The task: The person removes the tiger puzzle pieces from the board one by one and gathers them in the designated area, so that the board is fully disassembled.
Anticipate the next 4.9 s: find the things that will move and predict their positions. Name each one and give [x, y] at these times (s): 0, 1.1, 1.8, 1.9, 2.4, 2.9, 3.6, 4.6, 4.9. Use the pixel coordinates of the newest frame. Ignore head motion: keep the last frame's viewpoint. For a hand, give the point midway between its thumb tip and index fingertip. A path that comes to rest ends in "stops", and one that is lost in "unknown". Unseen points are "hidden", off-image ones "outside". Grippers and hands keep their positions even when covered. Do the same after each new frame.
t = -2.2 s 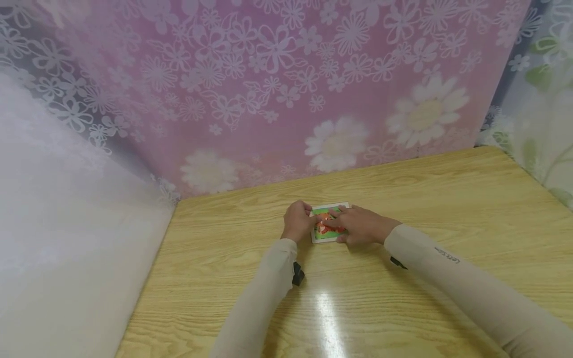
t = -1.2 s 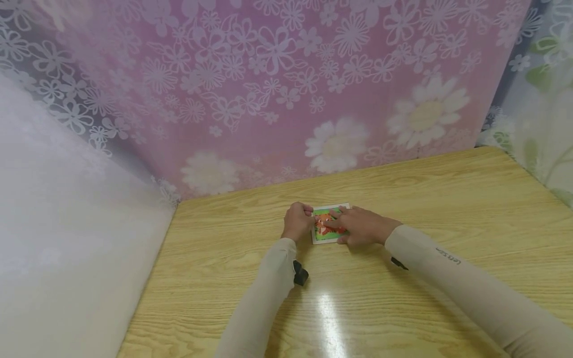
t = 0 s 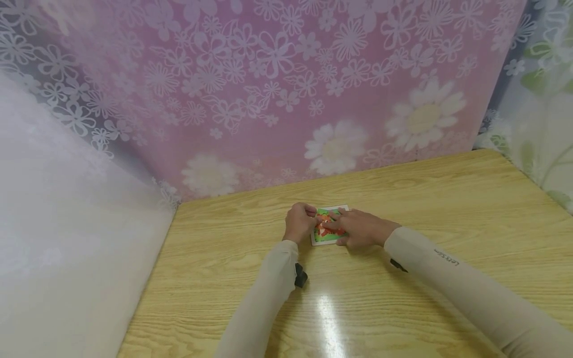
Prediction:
green and orange corner puzzle piece: [321, 214] [315, 213] [283, 216] [279, 217] [267, 223] [265, 228] stops
left hand: [325, 215] [316, 212] [287, 216] [283, 217] [270, 224] [269, 228] [272, 226] [321, 222] [324, 225]

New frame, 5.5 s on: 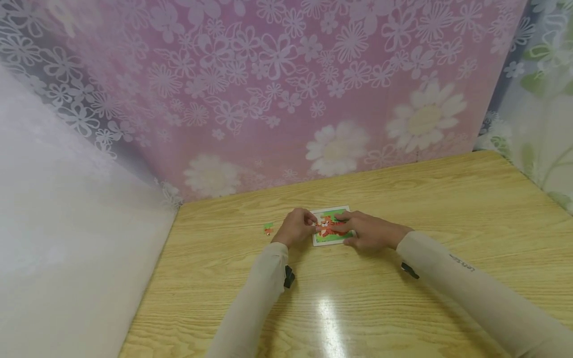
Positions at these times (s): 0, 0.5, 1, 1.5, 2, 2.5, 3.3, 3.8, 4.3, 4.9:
tiger face puzzle piece: [323, 225] [322, 225] [323, 225] [322, 224] [320, 222] [303, 223] [271, 235] [266, 240] stops
left hand: [325, 226] [324, 225] [325, 225] [323, 223] [320, 221] [304, 222] [273, 231] [268, 235] stops

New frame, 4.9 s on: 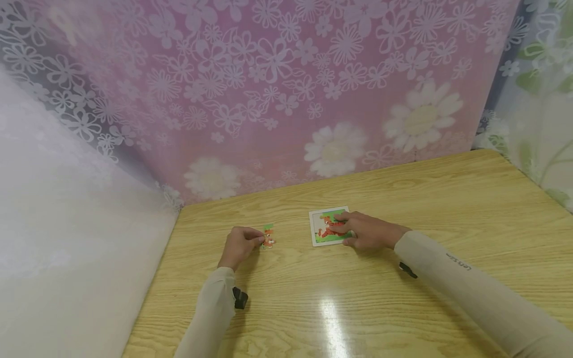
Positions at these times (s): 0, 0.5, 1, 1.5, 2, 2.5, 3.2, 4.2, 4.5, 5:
tiger paws and grass puzzle piece: [321, 237] [321, 237] [321, 237] [321, 237] [321, 237] [322, 236] [321, 235] [306, 238] [295, 240] [277, 247]
left hand: [270, 238] [280, 229] [307, 229] [322, 234] [325, 236] [325, 236] [323, 232] [307, 234] [297, 237] [278, 243]

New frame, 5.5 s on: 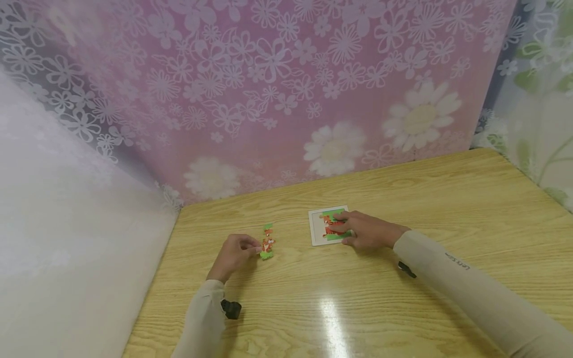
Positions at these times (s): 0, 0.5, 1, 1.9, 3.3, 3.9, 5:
left hand: [268, 248] [268, 250] [269, 252] [274, 245] [331, 219] stops

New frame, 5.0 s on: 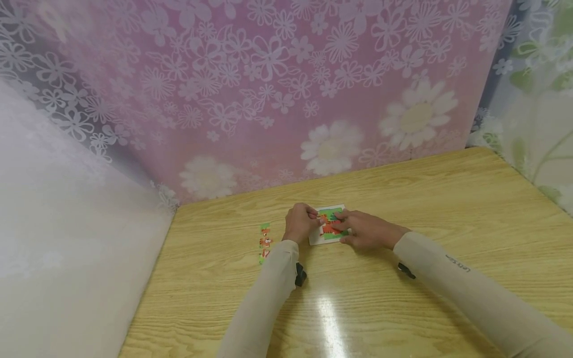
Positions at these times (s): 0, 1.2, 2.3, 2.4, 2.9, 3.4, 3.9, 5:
green and orange edge puzzle piece: [325, 214] [306, 215] [281, 227] stops
left hand: [327, 217] [304, 216] [279, 227] [279, 227] [281, 226] [309, 224] [332, 225] [332, 226]

